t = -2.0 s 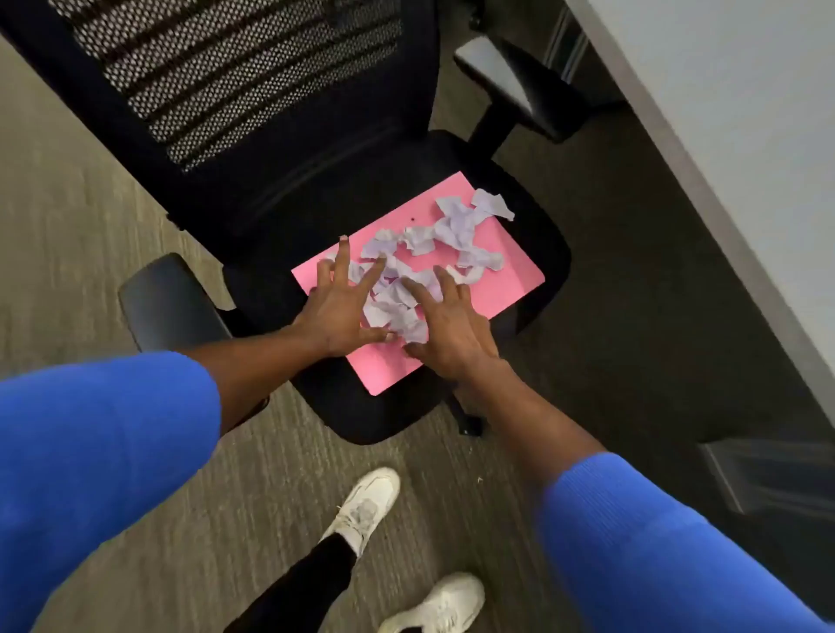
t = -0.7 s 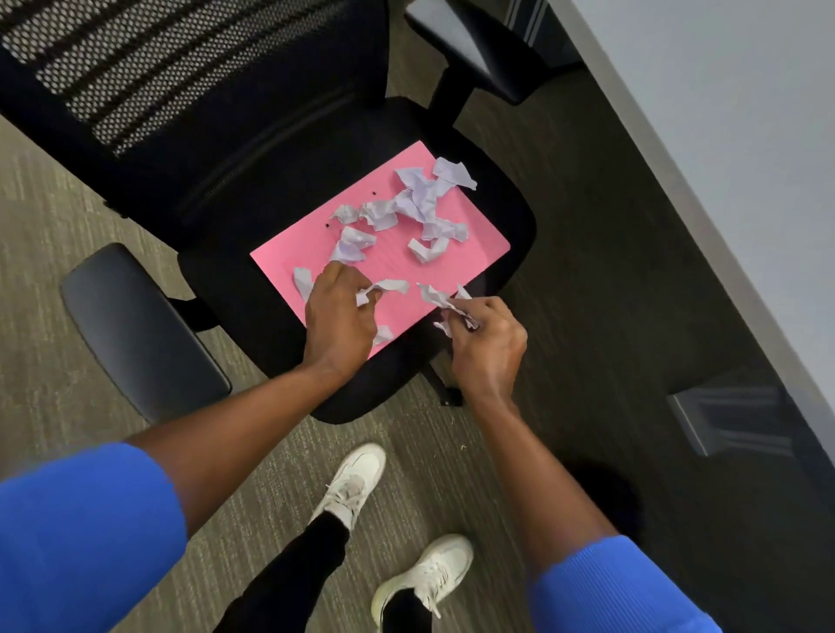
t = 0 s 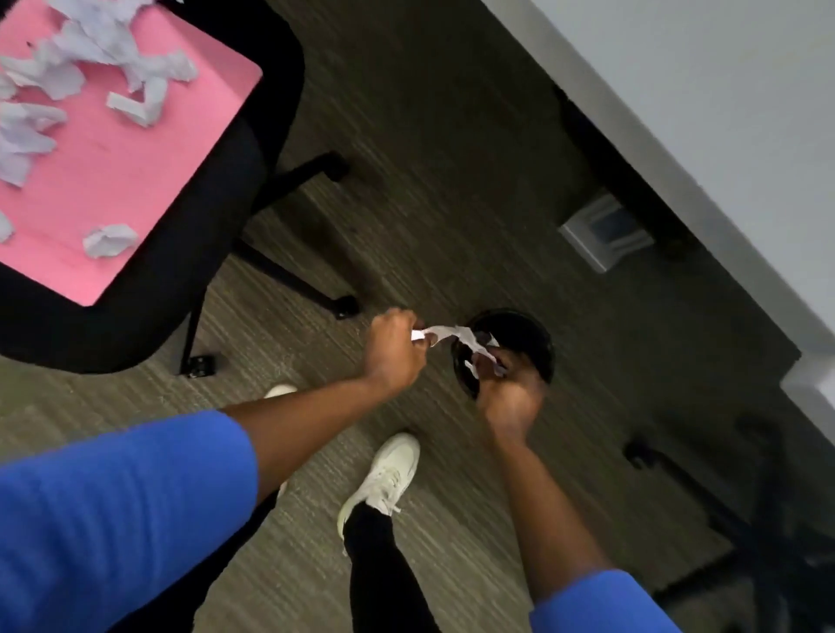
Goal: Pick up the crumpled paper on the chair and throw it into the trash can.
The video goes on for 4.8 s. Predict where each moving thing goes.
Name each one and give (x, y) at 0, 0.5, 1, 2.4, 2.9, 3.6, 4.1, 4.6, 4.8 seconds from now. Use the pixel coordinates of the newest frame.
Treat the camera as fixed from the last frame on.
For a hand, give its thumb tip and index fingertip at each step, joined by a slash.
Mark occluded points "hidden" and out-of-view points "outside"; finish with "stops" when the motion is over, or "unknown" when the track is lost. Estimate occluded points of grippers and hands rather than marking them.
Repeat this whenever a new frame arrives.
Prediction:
crumpled white paper scraps: (428, 335) (496, 354) (510, 365) hidden hidden hidden hidden hidden hidden
crumpled white paper scraps: (479, 354) (522, 369) hidden hidden hidden hidden hidden hidden hidden
crumpled white paper scraps: (21, 137) (21, 137) (21, 137) (21, 137) (21, 137) (80, 149) (172, 216) (395, 301) (458, 329)
crumpled white paper scraps: (151, 85) (151, 85) (151, 85) (151, 85) (151, 85) (126, 129) (244, 189) (455, 312) (498, 358)
left hand: (430, 336)/(419, 332) (495, 360)/(485, 362) (530, 348)/(522, 363) (112, 218)/outside (89, 158)/outside (76, 162)/(63, 146) (167, 221)/(163, 218) (389, 308)/(385, 301) (448, 344)/(447, 329)
right hand: (483, 356)/(484, 350) (525, 374)/(525, 374) (539, 377)/(534, 367) (155, 139)/(175, 92) (102, 129)/(124, 26) (142, 143)/(148, 136) (259, 215)/(260, 206) (458, 346)/(463, 334) (498, 381)/(500, 373)

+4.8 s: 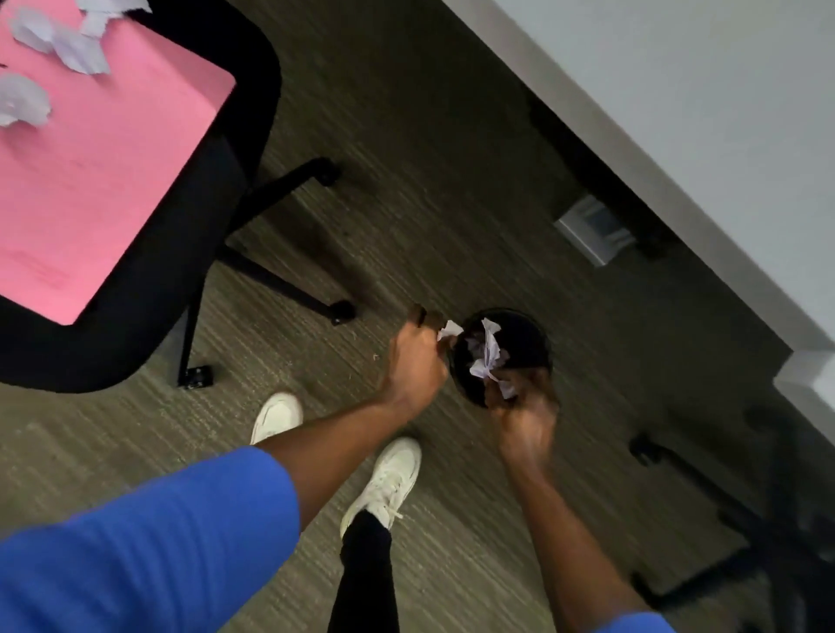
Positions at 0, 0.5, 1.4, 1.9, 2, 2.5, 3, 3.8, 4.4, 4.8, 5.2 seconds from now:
crumpled white paper scraps: (449, 332) (497, 343) (500, 358) hidden hidden hidden hidden hidden hidden hidden hidden
crumpled white paper scraps: (491, 359) (526, 369) (505, 364) hidden hidden hidden hidden hidden hidden hidden hidden
crumpled white paper scraps: (22, 99) (22, 99) (22, 99) (22, 99) (22, 99) (22, 99) (31, 107) (61, 151) (280, 230) (430, 323) (481, 356)
crumpled white paper scraps: (76, 31) (76, 31) (76, 31) (76, 31) (76, 31) (76, 31) (59, 21) (131, 102) (355, 239) (483, 340) (527, 378)
left hand: (438, 347)/(438, 331) (507, 350)/(496, 355) (492, 334)/(495, 358) (390, 296)/(393, 299) (361, 262)/(364, 274) (58, 102)/outside (38, 122)/(3, 81) (61, 154)/(55, 137) (269, 239)/(286, 226) (418, 326)/(424, 317) (479, 356)/(476, 354)
right hand: (492, 382)/(494, 374) (529, 390)/(531, 382) (516, 381)/(520, 371) (446, 329)/(453, 308) (419, 312)/(428, 283) (175, 142)/(201, 65) (38, 66)/outside (137, 113)/(124, 90) (355, 237)/(350, 221) (483, 332)/(483, 333) (522, 376)/(525, 373)

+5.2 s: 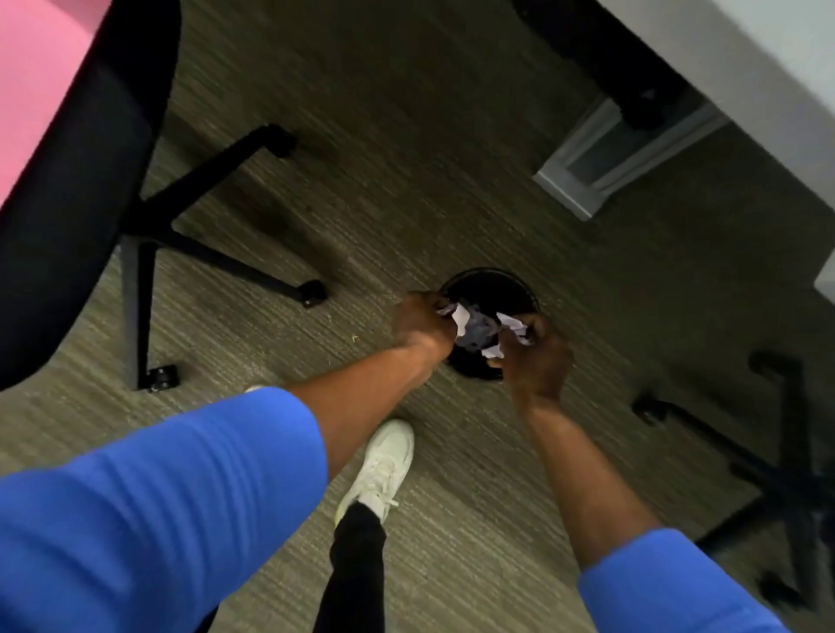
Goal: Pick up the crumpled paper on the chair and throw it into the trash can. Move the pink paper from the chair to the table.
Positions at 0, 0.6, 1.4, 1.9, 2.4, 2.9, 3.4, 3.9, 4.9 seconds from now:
crumpled white paper scraps: (455, 316) (482, 324) (469, 328) hidden hidden hidden hidden hidden hidden
crumpled white paper scraps: (509, 334) (520, 334) (480, 334) hidden hidden hidden hidden hidden hidden
pink paper folder: (35, 72) (35, 72) (35, 72) (35, 72) (35, 72) outside outside outside hidden
left hand: (453, 316)/(450, 314) (475, 326)/(475, 317) (449, 340)/(461, 342) (306, 272)/(305, 280) outside outside outside outside unknown
right hand: (504, 334)/(507, 330) (513, 325)/(523, 325) (493, 353)/(510, 346) (368, 313)/(371, 306) (37, 228)/(56, 216) outside/(1, 182) (41, 238)/(91, 193) (63, 289)/(92, 191) unknown

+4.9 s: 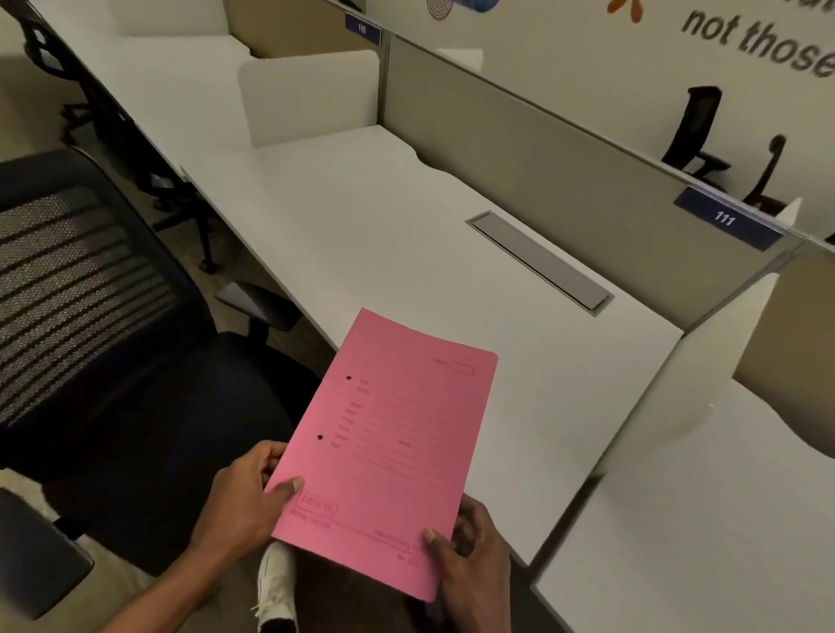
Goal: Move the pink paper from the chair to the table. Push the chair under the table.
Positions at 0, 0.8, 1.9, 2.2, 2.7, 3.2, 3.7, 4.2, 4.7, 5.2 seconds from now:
pink paper folder: (390, 448) (375, 299) (424, 244) (427, 221) (434, 211) (436, 204) (437, 204) (432, 198) stops
left hand: (302, 478)/(299, 450) (305, 305)/(304, 289) (380, 234)/(378, 225) (388, 221)/(379, 213) (401, 217)/(394, 207) (405, 209)/(398, 205) (406, 209)/(399, 201) (390, 218)/(390, 221) (324, 274)/(318, 279) (249, 383)/(239, 384)
right hand: (421, 531)/(444, 497) (393, 343)/(415, 328) (442, 273)/(450, 256) (442, 243)/(458, 230) (440, 232)/(452, 225) (445, 225)/(453, 220) (444, 224)/(455, 220) (427, 243)/(429, 239) (382, 293)/(382, 290) (332, 379)/(334, 374)

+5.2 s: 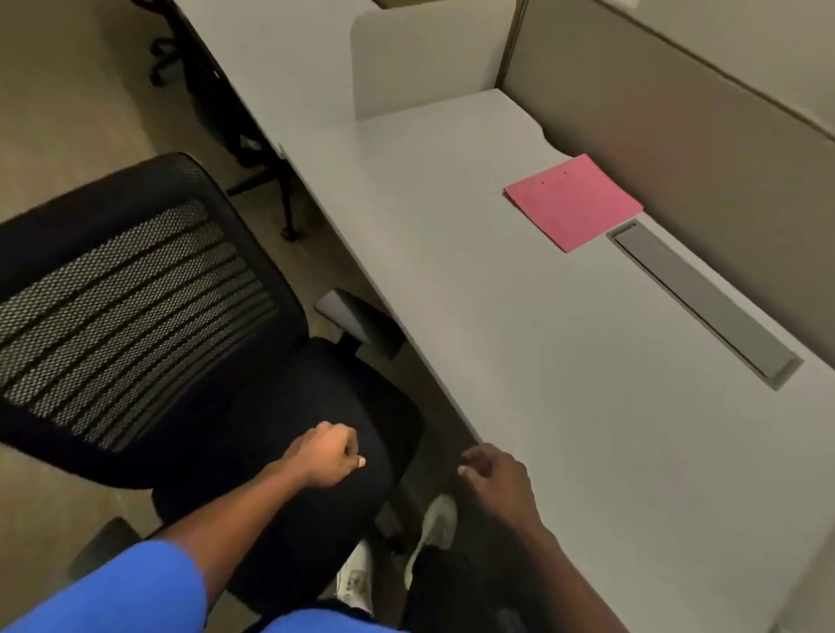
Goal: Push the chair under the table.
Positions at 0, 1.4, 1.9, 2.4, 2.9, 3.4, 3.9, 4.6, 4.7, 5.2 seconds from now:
black mesh-back office chair: (235, 398) (235, 398) (153, 452) (107, 455) (54, 515) outside outside outside outside outside
left hand: (364, 461)/(353, 462) outside outside outside outside outside outside outside outside outside
right hand: (460, 471)/(461, 461) outside outside/(180, 623) outside/(169, 628) outside outside outside outside outside outside

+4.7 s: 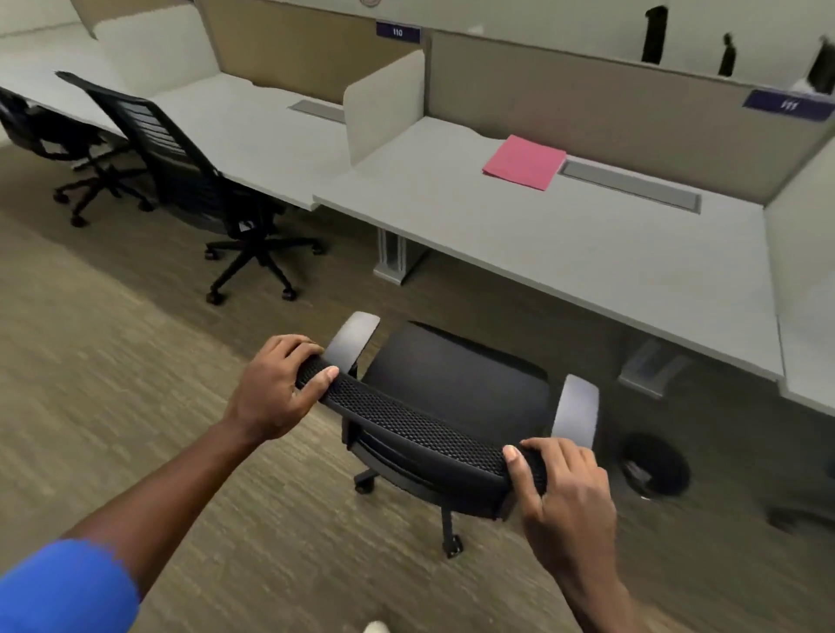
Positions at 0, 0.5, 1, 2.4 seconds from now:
black mesh-back office chair: (437, 424) (446, 400) (476, 352) (493, 257)
left hand: (330, 366)/(318, 354) (352, 332)/(342, 329) (386, 291)/(376, 291) (455, 194)/(443, 205)
right hand: (512, 453)/(522, 454) (557, 408)/(550, 423) (565, 348)/(561, 361) (592, 247)/(587, 262)

